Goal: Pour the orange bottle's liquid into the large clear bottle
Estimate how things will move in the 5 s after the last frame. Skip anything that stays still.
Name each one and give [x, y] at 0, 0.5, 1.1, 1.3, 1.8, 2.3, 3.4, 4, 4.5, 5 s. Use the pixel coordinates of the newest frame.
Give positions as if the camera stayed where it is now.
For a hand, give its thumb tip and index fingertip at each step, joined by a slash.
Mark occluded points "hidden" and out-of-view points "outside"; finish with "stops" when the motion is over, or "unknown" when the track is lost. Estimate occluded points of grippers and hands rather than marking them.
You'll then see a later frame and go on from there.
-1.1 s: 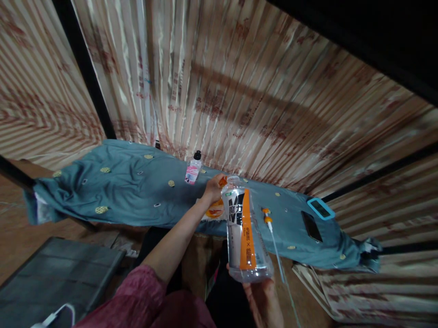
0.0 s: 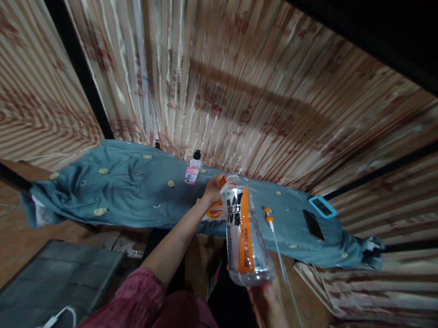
right hand: [264, 280]/[260, 259] [263, 281]/[256, 258] [264, 283]/[260, 260] [264, 284]/[258, 269] [264, 283]/[260, 266] [263, 282]/[256, 266] [264, 284]/[258, 265] [265, 285]/[260, 262] [268, 285]/[262, 258] [267, 284]/[263, 254]

